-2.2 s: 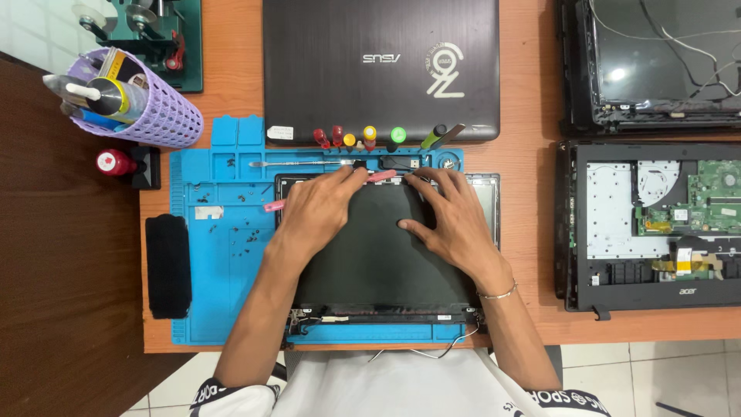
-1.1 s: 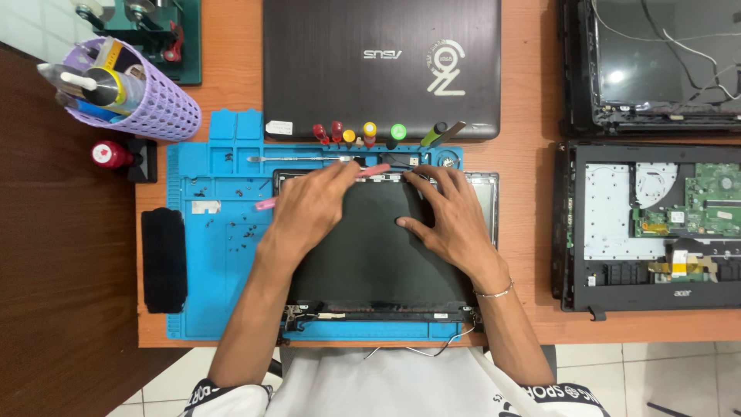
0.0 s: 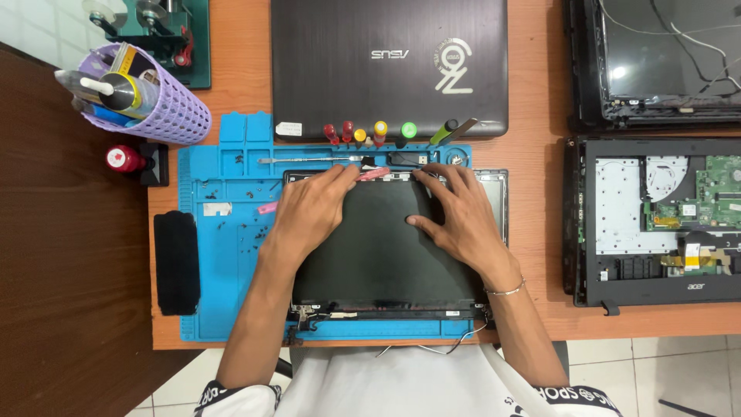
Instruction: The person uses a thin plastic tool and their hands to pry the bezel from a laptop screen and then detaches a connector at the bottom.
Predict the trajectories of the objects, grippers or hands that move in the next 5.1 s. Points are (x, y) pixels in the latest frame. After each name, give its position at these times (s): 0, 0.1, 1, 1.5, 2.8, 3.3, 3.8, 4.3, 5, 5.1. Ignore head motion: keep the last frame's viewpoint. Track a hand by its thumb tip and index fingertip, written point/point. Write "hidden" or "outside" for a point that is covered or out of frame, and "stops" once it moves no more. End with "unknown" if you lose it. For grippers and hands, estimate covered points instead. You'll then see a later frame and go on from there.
pink plastic pry tool: (370, 175) (372, 171) (383, 173) (383, 173) (373, 178) (376, 175) (386, 172) (372, 172) (363, 176) (371, 180)
left hand: (349, 181)/(354, 170) (348, 179)/(353, 170) (355, 180)/(364, 168) (358, 179)/(366, 167) (350, 184)/(354, 178) (354, 181)/(354, 176) (363, 177)/(368, 163) (353, 177)/(353, 170) (342, 182)/(341, 181) (349, 185)/(349, 181)

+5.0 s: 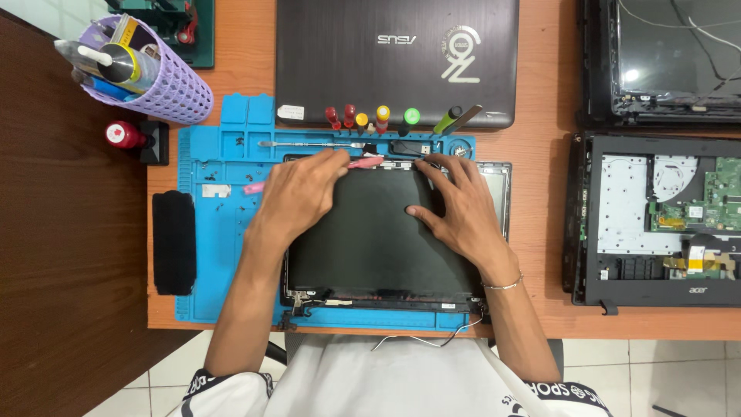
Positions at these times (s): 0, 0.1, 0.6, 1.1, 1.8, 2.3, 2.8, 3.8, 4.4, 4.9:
pink plastic pry tool: (364, 163) (371, 167) (366, 168) (358, 170) (364, 163) (378, 163) (387, 157) (413, 154) stops
left hand: (342, 168)/(341, 167) (348, 172)/(349, 167) (342, 171)/(344, 169) (336, 173)/(334, 169) (345, 167)/(343, 164) (356, 169)/(360, 156) (361, 163)/(370, 147) (383, 162)/(394, 146) (395, 162)/(399, 151) (387, 163)/(392, 152)
right hand: (407, 212)/(418, 163) (409, 213)/(419, 163) (408, 213)/(419, 163) (408, 213)/(420, 163) (409, 213)/(420, 163) (409, 213)/(421, 164) (416, 214)/(425, 166) (433, 211)/(444, 169) (437, 212)/(445, 171) (440, 209)/(447, 175)

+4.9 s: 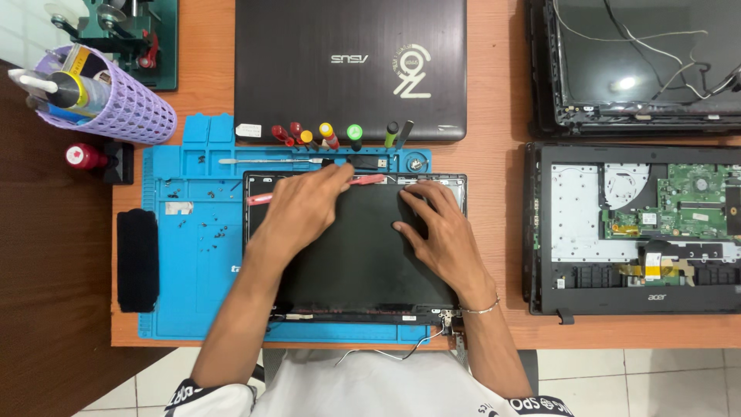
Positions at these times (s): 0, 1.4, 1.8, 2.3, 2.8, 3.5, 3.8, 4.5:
pink plastic pry tool: (365, 180) (382, 176) (378, 173) (377, 182) (369, 183) (377, 177) (380, 183) (366, 181)
left hand: (341, 184)/(346, 174) (355, 182)/(363, 170) (352, 178)/(357, 172) (352, 187)/(354, 180) (347, 187)/(347, 182) (353, 183)/(355, 177) (357, 187)/(357, 181) (343, 185)/(346, 178)

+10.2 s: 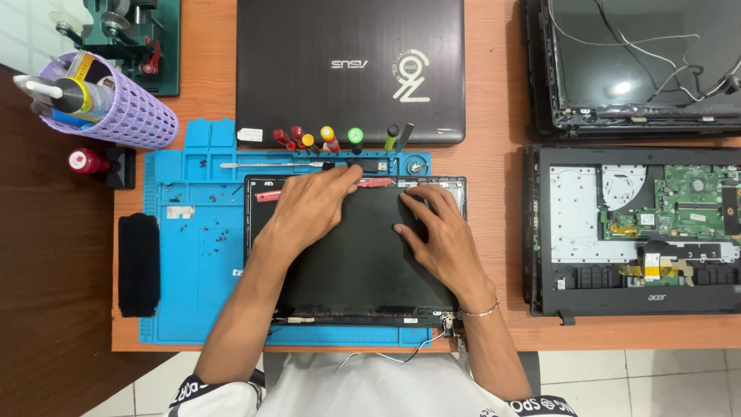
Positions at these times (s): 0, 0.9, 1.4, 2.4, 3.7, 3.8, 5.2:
pink plastic pry tool: (372, 183) (379, 183) (381, 181) (356, 175) (358, 175) (364, 180) (308, 178)
left hand: (349, 185)/(351, 179) (350, 187)/(356, 181) (355, 188)/(359, 180) (334, 179)/(337, 170) (329, 186)/(339, 170) (337, 188)/(345, 173) (287, 186)/(287, 181)

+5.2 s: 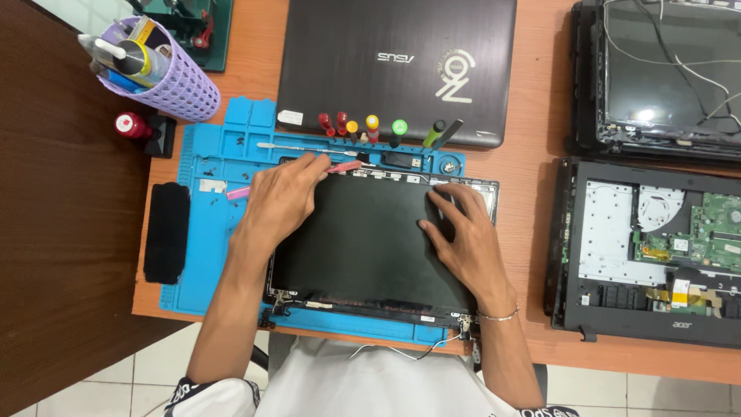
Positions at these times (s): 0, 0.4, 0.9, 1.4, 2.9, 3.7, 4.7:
pink plastic pry tool: (342, 167) (346, 170) (347, 167) (354, 169) (374, 175) (362, 177) (344, 173)
left hand: (321, 172)/(322, 167) (325, 176)/(325, 171) (325, 172)/(326, 169) (332, 173)/(333, 169) (353, 181)/(358, 167) (343, 182)/(344, 175) (323, 177)/(322, 177)
right hand: (422, 225)/(431, 192) (408, 218)/(412, 183) (406, 204)/(411, 175) stops

